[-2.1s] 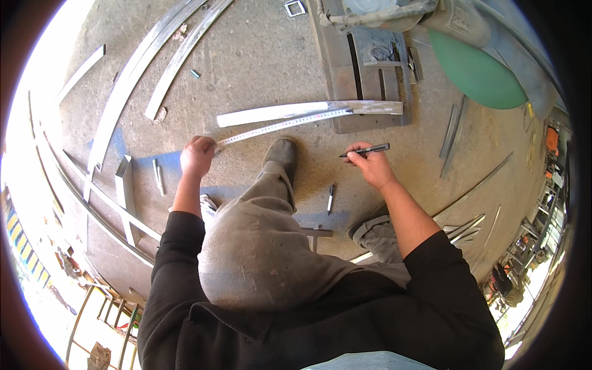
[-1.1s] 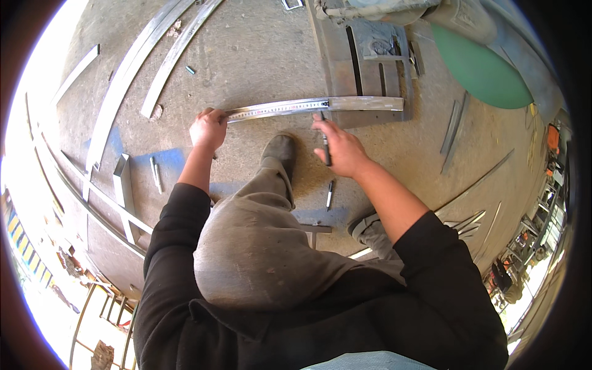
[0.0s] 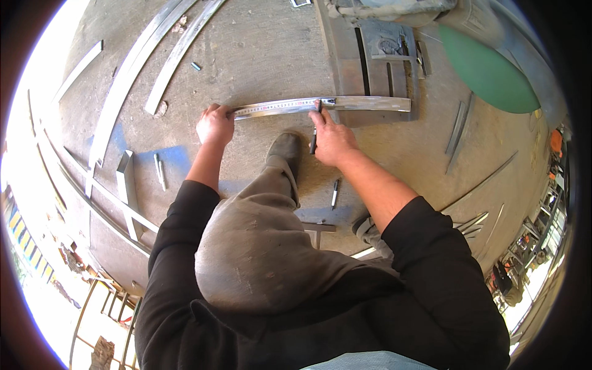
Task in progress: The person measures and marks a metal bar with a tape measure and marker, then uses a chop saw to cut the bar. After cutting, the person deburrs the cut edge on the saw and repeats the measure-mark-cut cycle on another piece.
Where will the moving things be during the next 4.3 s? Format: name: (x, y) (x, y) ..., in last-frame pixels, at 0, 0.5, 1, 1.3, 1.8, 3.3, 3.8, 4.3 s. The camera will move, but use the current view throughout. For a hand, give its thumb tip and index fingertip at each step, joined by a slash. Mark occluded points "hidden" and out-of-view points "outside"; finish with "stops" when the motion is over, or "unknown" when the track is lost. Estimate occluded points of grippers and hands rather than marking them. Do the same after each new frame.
tape measure: (274, 106) (274, 106) (271, 107) (262, 109) (248, 111) (251, 112) (253, 112) (277, 110)
black marker pen: (315, 131) (318, 129) (307, 114) (299, 92) (271, 98) (278, 95) (282, 94) (368, 178)
right hand: (319, 142)/(315, 114) (323, 138)/(316, 113) (294, 110)/(296, 104) (281, 94)/(279, 99) (255, 103)/(253, 102) (265, 101)/(265, 102) (268, 97)/(266, 98) (352, 178)/(347, 178)

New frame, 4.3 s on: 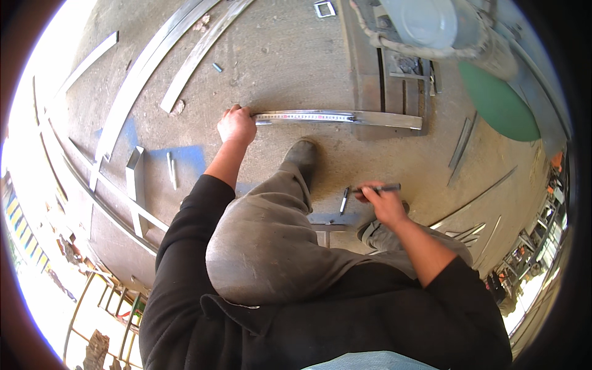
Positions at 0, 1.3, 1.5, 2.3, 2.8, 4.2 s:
black marker pen: (378, 189) (397, 229) (398, 230) (404, 229) (390, 254) (429, 283)
left hand: (253, 118)/(248, 116) (250, 115)/(245, 112) (252, 113)/(246, 110) (239, 194)/(228, 182) (350, 301)/(352, 293) (410, 283)/(396, 276)
right hand: (364, 188)/(359, 188) (385, 229)/(379, 228) (386, 230)/(381, 229) (393, 229)/(388, 226) (383, 267)/(388, 260) (423, 293)/(420, 288)

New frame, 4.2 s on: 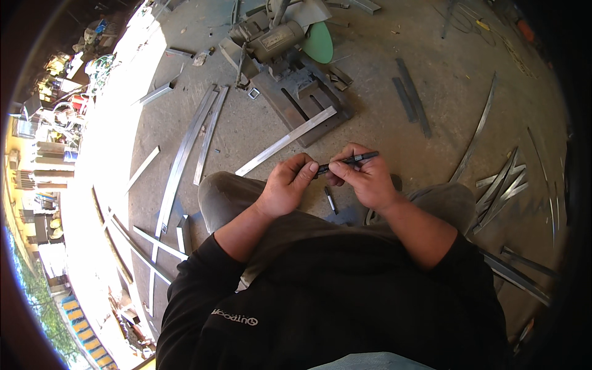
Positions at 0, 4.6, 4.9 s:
flat silver metal bar: (288, 140) (309, 99) (306, 102)
grey chop saw with lever handle: (276, 41) hidden (292, 57)
left hand: (315, 165)/(311, 173) (289, 121)/(274, 121) (289, 121)/(274, 120)

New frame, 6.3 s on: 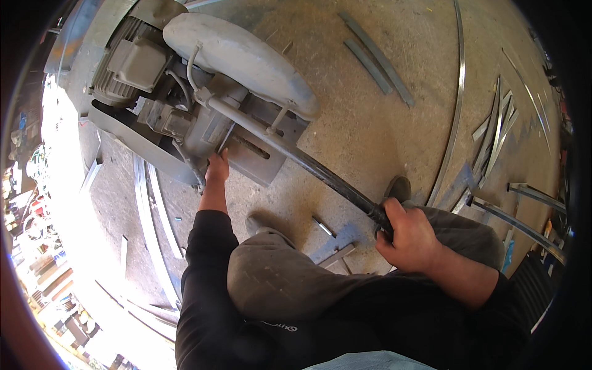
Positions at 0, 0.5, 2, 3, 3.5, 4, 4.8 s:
grey chop saw with lever handle: (208, 96) (209, 99) (211, 99) (208, 100) (208, 101) (213, 99) (208, 83)
left hand: (227, 147)/(208, 149) (228, 147)/(208, 148) (227, 146)/(207, 149) (228, 145)/(207, 147) (228, 149)/(216, 138) (228, 148)/(219, 140) (202, 146)/(207, 137)
right hand: (381, 234)/(389, 217) (381, 232)/(388, 217) (381, 229)/(385, 213) (384, 232)/(389, 214) (384, 226)/(389, 211) (382, 225)/(389, 209) (383, 217)/(392, 204)

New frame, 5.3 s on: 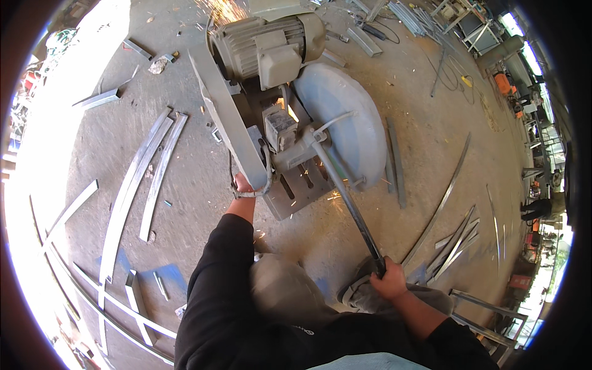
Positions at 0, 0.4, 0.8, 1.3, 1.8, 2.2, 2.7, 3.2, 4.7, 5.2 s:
left hand: (258, 166)/(258, 161) (260, 166)/(261, 157) (264, 164)/(264, 152) (258, 168)/(265, 156) (249, 166)/(259, 154) (261, 166)/(263, 154) (261, 167)/(264, 157) (251, 170)/(262, 163) (240, 163)/(255, 150) (257, 167)/(261, 148)
right hand: (373, 273)/(380, 267) (377, 271)/(383, 266) (377, 271)/(383, 264) (378, 270)/(384, 265) (377, 270)/(383, 263) (376, 271)/(381, 260) (374, 270)/(380, 259) stops

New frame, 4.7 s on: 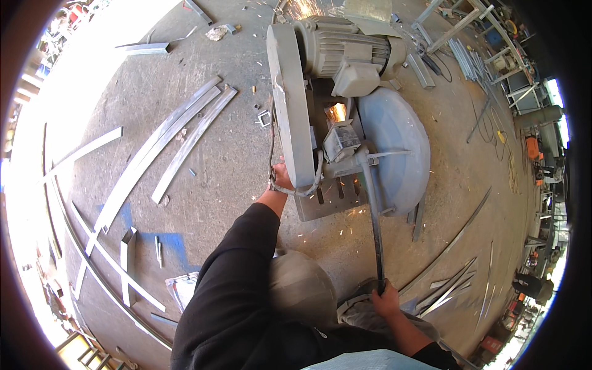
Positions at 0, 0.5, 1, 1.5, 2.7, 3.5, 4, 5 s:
left hand: (279, 155)/(299, 146) (294, 164)/(302, 146) (295, 160)/(302, 154) (303, 167)/(306, 158) (298, 163)/(301, 155) (304, 165)/(301, 152) (303, 168)/(299, 155) (305, 170)/(298, 154)

